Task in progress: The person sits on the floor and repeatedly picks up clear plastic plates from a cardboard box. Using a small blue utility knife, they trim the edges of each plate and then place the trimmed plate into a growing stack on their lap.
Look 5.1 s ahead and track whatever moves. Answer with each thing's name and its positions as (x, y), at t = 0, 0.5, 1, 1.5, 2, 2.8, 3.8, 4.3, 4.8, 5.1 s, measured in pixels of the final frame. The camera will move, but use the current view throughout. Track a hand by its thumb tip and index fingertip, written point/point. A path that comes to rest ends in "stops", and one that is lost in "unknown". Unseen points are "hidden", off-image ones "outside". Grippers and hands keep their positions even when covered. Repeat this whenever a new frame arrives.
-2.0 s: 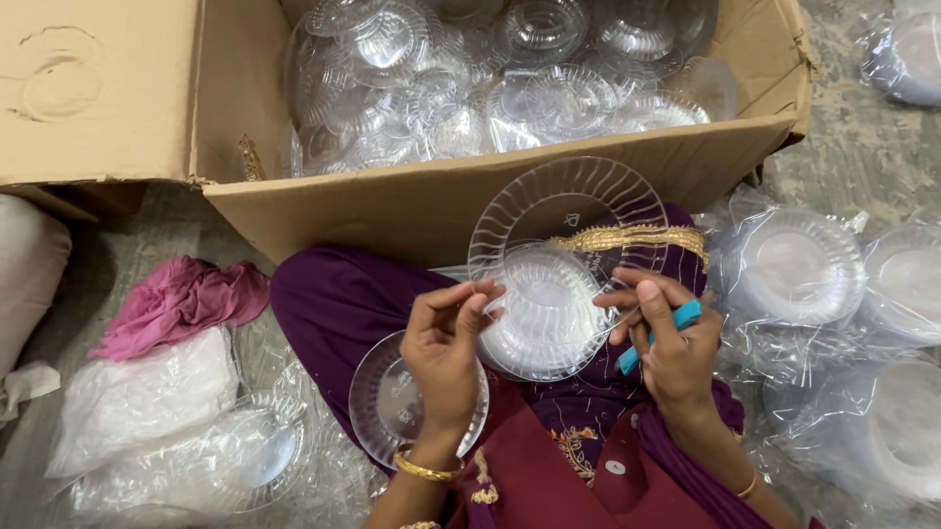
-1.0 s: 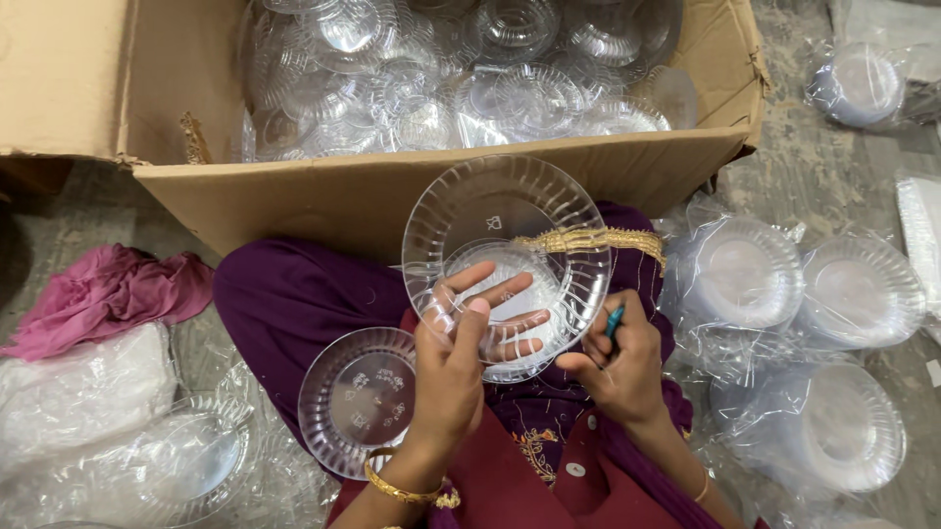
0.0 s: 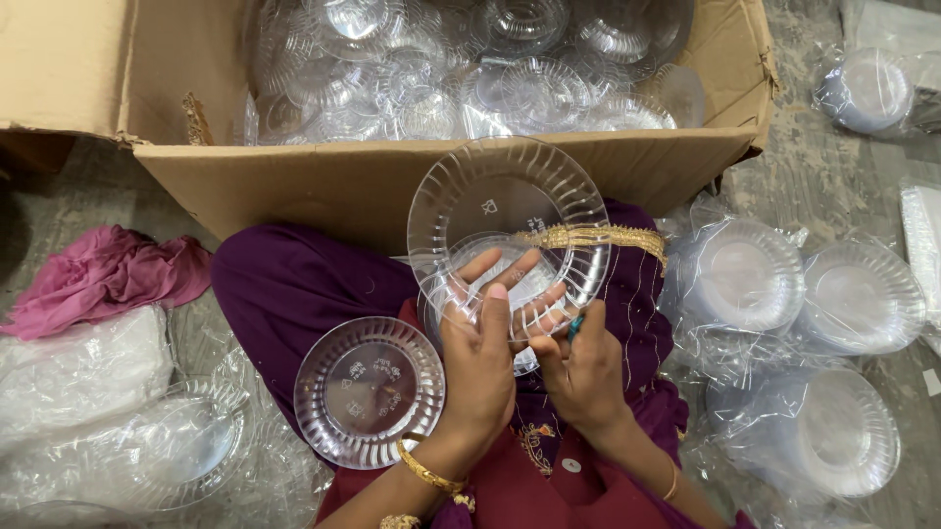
small blue utility knife: (575, 326) (606, 310) (610, 306) (590, 309) (610, 299) (577, 301) (581, 302) (581, 296) (557, 302) (601, 285)
clear plastic plate: (509, 240) (515, 263) (517, 266) (503, 253) (521, 257) (494, 250) (497, 248) (503, 247) (490, 239) (506, 233)
left hand: (496, 289)/(499, 257) (490, 291)/(505, 280) (496, 294)/(510, 285) (488, 286)/(499, 276) (502, 289)/(515, 277) (493, 289)/(500, 273) (505, 284)/(517, 271) (513, 281)/(521, 266) (509, 273)/(515, 257) (518, 278)/(536, 252)
right hand: (530, 345)/(566, 319) (554, 366)/(592, 304) (568, 355)/(594, 299) (562, 328)/(574, 308) (568, 341)/(586, 284) (565, 314)/(568, 290) (550, 323)/(565, 281) (534, 328)/(571, 279) (533, 312)/(545, 289) (574, 300)/(587, 289)

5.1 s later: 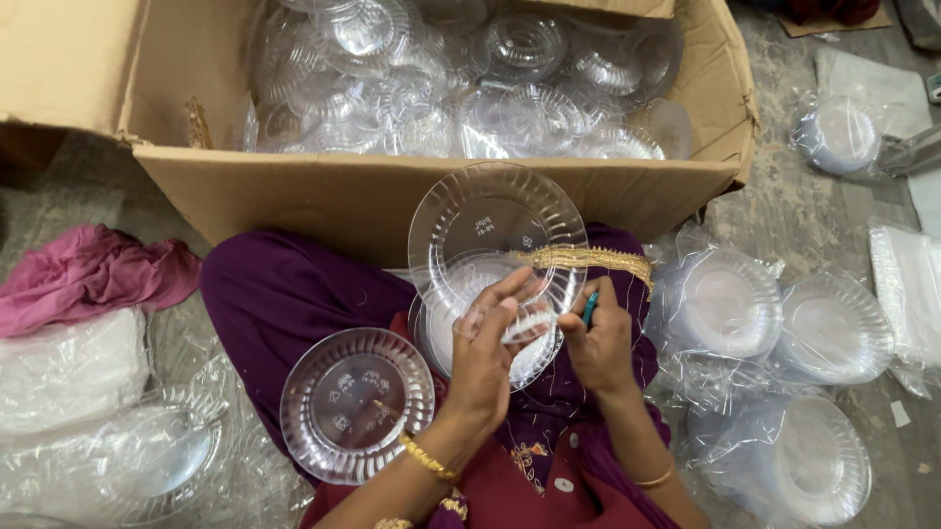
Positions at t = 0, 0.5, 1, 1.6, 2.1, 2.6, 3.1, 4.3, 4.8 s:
small blue utility knife: (590, 307) (614, 301) (620, 302) (611, 315) (603, 313) (600, 333) (634, 314) (651, 332) (679, 340)
clear plastic plate: (498, 253) (522, 263) (530, 257) (528, 257) (518, 258) (523, 247) (489, 323) stops
clear plastic plate: (357, 404) (357, 404) (357, 404) (357, 404) (357, 404) (357, 404) (357, 404) (612, 273) (596, 275)
left hand: (510, 297)/(528, 272) (538, 311)/(558, 289) (550, 306)/(567, 285) (550, 301)/(567, 281) (547, 294)/(563, 272) (559, 290)/(568, 265) (325, 342)/(335, 305) (526, 292)/(522, 243) (496, 281)/(493, 272)
right hand: (564, 322)/(576, 311) (565, 360)/(603, 296) (584, 353)/(613, 291) (586, 347)/(606, 295) (571, 336)/(597, 289) (606, 301)/(596, 291) (593, 316)/(619, 289) (671, 286)/(670, 280) (688, 299)/(660, 291)

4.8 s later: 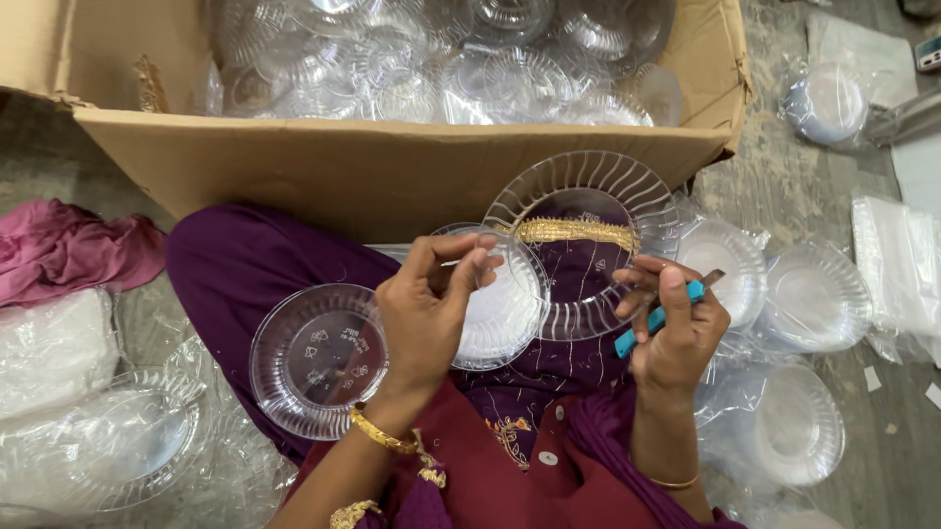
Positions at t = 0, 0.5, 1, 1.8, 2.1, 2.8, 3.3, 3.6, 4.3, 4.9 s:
small blue utility knife: (665, 312) (653, 314) (643, 370) (626, 390) (629, 378) (607, 368) (575, 346) (596, 335) (596, 298) (596, 274)
clear plastic plate: (581, 245) (542, 268) (537, 283) (525, 314) (519, 313) (501, 294) (479, 262) (521, 259) (463, 290) (463, 290)
clear plastic plate: (328, 361) (328, 361) (328, 361) (328, 361) (328, 361) (328, 361) (328, 361) (328, 361) (318, 322) (482, 299)
left hand: (479, 254)/(476, 245) (508, 289)/(518, 245) (513, 317)/(536, 284) (516, 355)/(534, 319) (511, 356)/(528, 321) (508, 344)/(516, 305) (507, 311)/(501, 267) (526, 309)/(528, 262) (258, 271)/(265, 257) (452, 257)/(451, 219)
right hand: (674, 270)/(646, 263) (637, 267)/(612, 266) (628, 415)/(631, 355) (604, 440)/(634, 372) (595, 416)/(628, 371) (576, 419)/(601, 359) (552, 364)/(564, 338) (588, 299)/(589, 288) (562, 292)/(574, 270) (568, 271)/(576, 272)

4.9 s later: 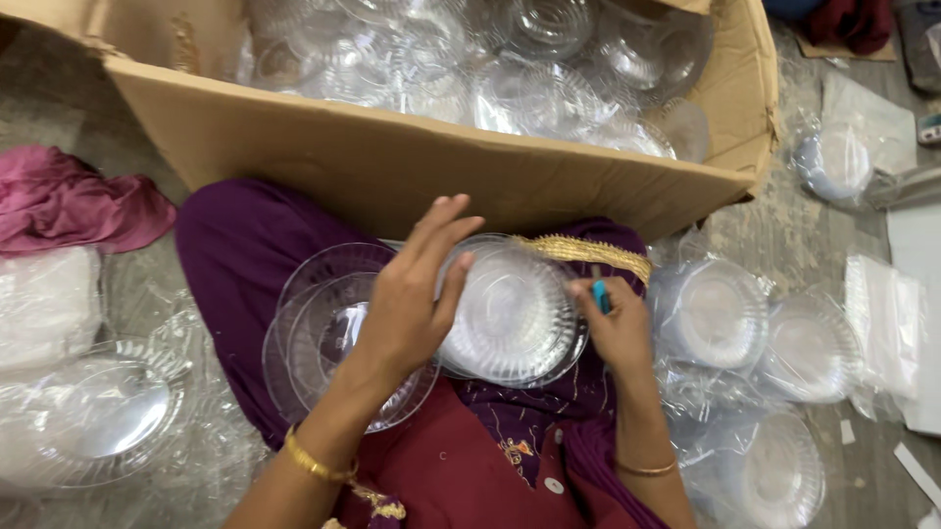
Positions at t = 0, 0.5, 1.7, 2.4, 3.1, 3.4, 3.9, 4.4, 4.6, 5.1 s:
small blue utility knife: (600, 295) (623, 388) (643, 430) (640, 459) (644, 459) (629, 460) (599, 358) (518, 344) (505, 344) (570, 341)
clear plastic plate: (497, 309) (491, 455) (523, 507) (507, 516) (505, 513) (495, 520) (493, 315) (508, 308) stops
clear plastic plate: (357, 323) (357, 323) (357, 323) (357, 323) (357, 323) (357, 323) (357, 323) (361, 339) (338, 331) (479, 292)
left hand: (471, 262)/(475, 223) (563, 356)/(549, 380) (631, 429)/(589, 445) (617, 430)/(571, 438) (611, 405)/(560, 436) (599, 404)/(556, 433) (499, 263)/(486, 233) (335, 298)/(334, 246) (263, 275)/(275, 256) (377, 285)/(385, 244)
right hand: (573, 289)/(579, 291) (649, 398)/(601, 352) outside/(609, 428) outside/(601, 433) outside/(631, 461) outside/(613, 456) (570, 362)/(584, 355) (485, 354)/(502, 336) (468, 352)/(488, 338) (544, 305)/(538, 286)

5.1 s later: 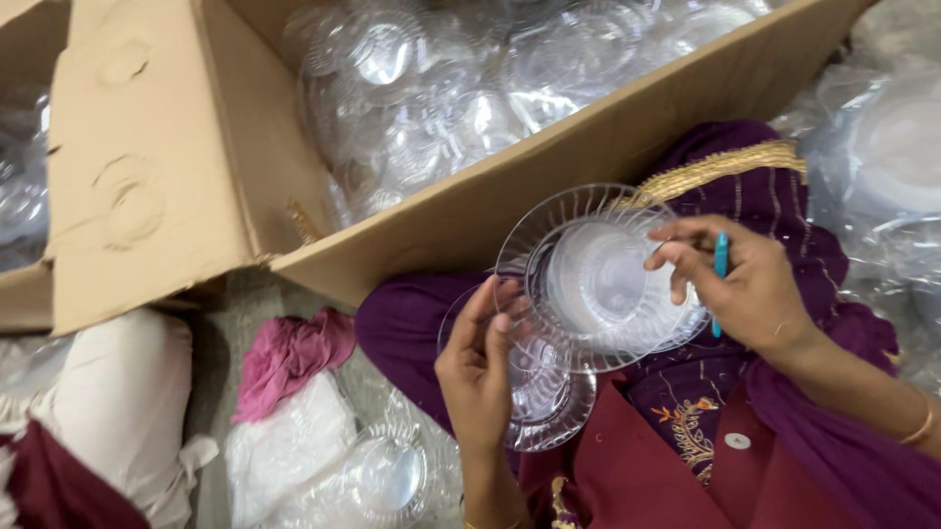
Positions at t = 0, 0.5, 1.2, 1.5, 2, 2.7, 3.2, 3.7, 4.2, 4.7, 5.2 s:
small blue utility knife: (720, 272) (760, 275) (693, 283) (704, 280) (706, 278) (691, 270) (680, 280) (689, 272) (664, 287) (741, 247) (661, 250)
clear plastic plate: (594, 276) (607, 264) (529, 275) (550, 285) (591, 295) (582, 288) (578, 284) (587, 281) (567, 274) (638, 249) (628, 282)
left hand: (505, 314)/(493, 277) (514, 323)/(491, 294) (549, 325)/(484, 274) (560, 337)/(494, 282) (584, 343)/(528, 281) (579, 337)/(523, 281) (571, 332)/(516, 278) (574, 326)/(521, 267) (568, 316)/(513, 270) (595, 342)/(544, 274) (424, 341)/(400, 317)
right hand: (671, 251)/(656, 234) (702, 247)/(727, 211) (690, 285)/(678, 277) (681, 337)/(679, 292) (689, 383)/(664, 278) (667, 371)/(676, 285) (650, 371)/(678, 296) (665, 354)/(644, 249) (649, 326)/(659, 293) (696, 235)/(697, 212) (640, 274)/(646, 246)

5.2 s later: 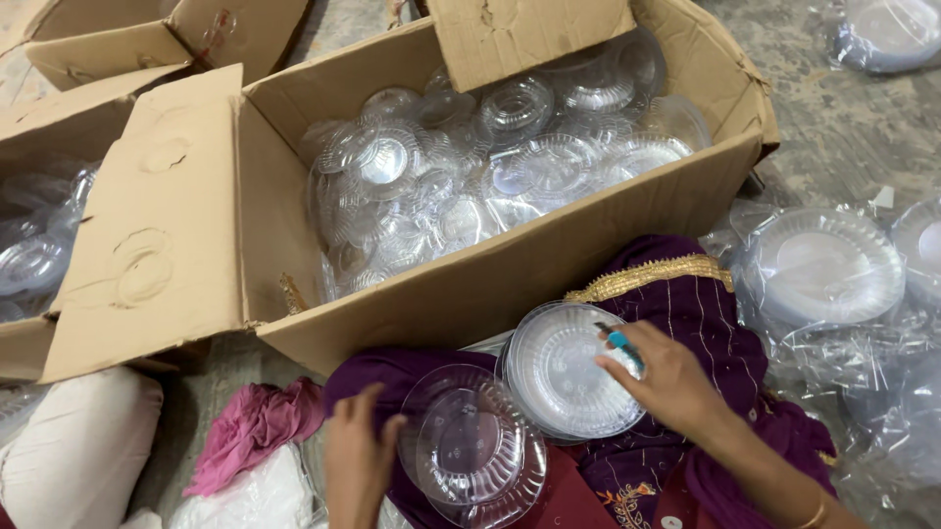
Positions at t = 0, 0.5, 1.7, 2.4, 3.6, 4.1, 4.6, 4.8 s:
small blue utility knife: (620, 342) (591, 368) (692, 347) (693, 355) (637, 459) (656, 497) (638, 478) (646, 492)
clear plastic plate: (468, 436) (463, 432) (558, 303) (536, 429) outside outside outside outside
left hand: (396, 419)/(376, 393) (398, 407)/(400, 390) (483, 364)/(479, 359) (459, 358)/(466, 332) (564, 461)/(575, 440) (526, 489)/(535, 466) stops
right hand: (601, 364)/(608, 337) (559, 399)/(548, 341) (656, 317)/(631, 298) (699, 334)/(673, 327) outside/(607, 426) outside/(650, 494) outside/(628, 438) outside/(627, 474)

